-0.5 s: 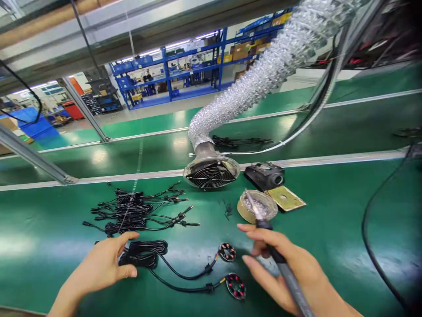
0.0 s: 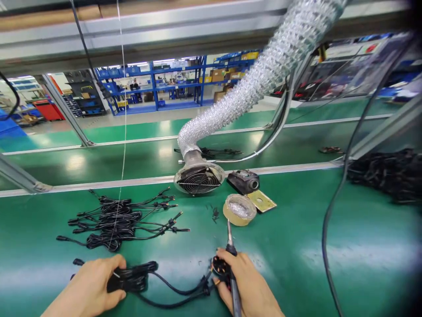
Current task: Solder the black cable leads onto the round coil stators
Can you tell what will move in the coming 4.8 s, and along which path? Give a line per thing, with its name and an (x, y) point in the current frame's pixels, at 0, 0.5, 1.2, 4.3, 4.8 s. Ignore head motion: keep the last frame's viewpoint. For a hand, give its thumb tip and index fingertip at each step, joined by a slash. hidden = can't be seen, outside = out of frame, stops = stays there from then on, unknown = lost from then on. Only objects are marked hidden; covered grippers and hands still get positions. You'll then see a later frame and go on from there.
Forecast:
soldering iron: (232, 260) (172, 214) (138, 154) hidden hidden
black cable with two stators attached: (137, 278) (101, 239) (109, 168) (71, 169) (71, 169)
bunch of black cables: (218, 153) (218, 153) (218, 153) hidden (123, 144)
thin solder wire: (123, 167) (112, 175) (74, 154) hidden hidden
left hand: (115, 286)/(122, 275) (49, 263)/(55, 257) (65, 189)/(68, 187) unknown
right hand: (225, 275)/(216, 254) (172, 227)/(159, 222) (133, 159)/(135, 155) unknown

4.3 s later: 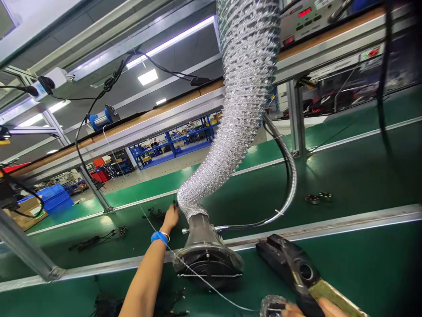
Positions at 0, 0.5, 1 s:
bunch of black cables: hidden (89, 252) outside

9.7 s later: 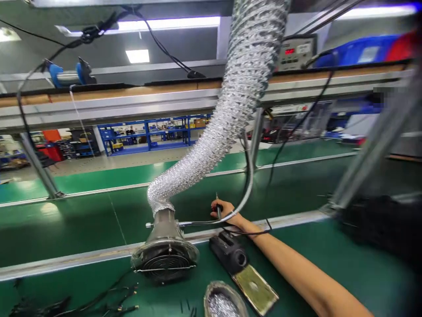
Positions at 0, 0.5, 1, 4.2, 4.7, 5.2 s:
soldering iron: (218, 210) outside outside hidden hidden outside
right hand: (210, 209)/(210, 205) outside outside unknown

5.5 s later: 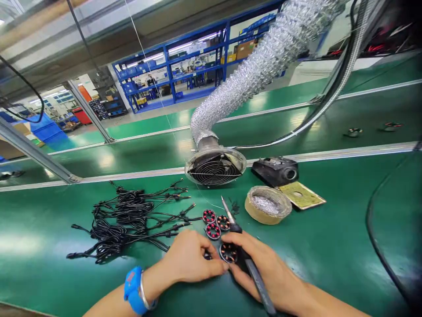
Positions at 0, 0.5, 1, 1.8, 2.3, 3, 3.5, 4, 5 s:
soldering iron: (243, 249) (266, 245) (280, 241) (242, 249) (243, 251) (245, 256) (259, 252) (254, 246) (237, 256)
coiled black cable with split leads: hidden hidden hidden (127, 245) (131, 256) (131, 275) (131, 276) (136, 278) (129, 270)
thin solder wire: (178, 154) (180, 150) (152, 158) (131, 169) (128, 169) (144, 173) (170, 166) (173, 144) (166, 147)
round stator with copper coils: (229, 253) (238, 257) (238, 257) (232, 257) (233, 257) (234, 258) (238, 259) hidden hidden
left hand: (221, 265)/(217, 268) (210, 218)/(210, 226) (193, 197)/(193, 202) (127, 243)/(127, 251) (127, 262)/(134, 248) (171, 284)/(171, 272) (212, 270)/(212, 272) (225, 245)/(220, 261) (217, 251)/(217, 254)
right hand: (238, 257)/(223, 240) (253, 252)/(243, 233) (256, 239)/(253, 225) (234, 261)/(223, 244) unknown

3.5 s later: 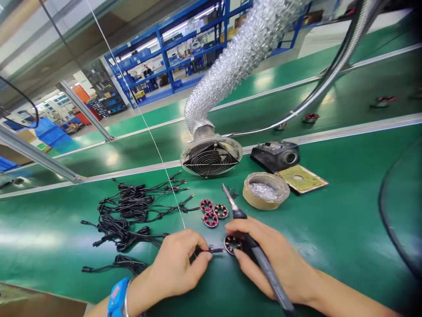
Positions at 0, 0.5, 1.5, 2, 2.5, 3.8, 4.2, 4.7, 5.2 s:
soldering iron: (249, 238) (244, 232) (228, 242) (239, 231) (247, 228) (250, 229) (275, 233) (270, 237) (273, 243)
coiled black cable with split leads: (132, 264) (133, 266) (130, 259) (130, 256) (133, 253) (134, 251) stops
thin solder wire: (162, 160) (161, 138) (156, 141) (160, 148) (163, 150) (168, 153) (170, 154) stops
left hand: (208, 255)/(208, 258) (218, 233)/(214, 248) (213, 238)/(213, 241) (217, 227)/(211, 239) (218, 231)/(214, 238) (216, 226)/(213, 236) stops
right hand: (241, 245)/(227, 232) (230, 237)/(225, 233) (220, 242)/(207, 241) (222, 228)/(215, 226) (238, 229)/(223, 217) (237, 226)/(222, 215) (254, 229)/(248, 228) (255, 232)/(247, 232) (257, 239)/(246, 237)

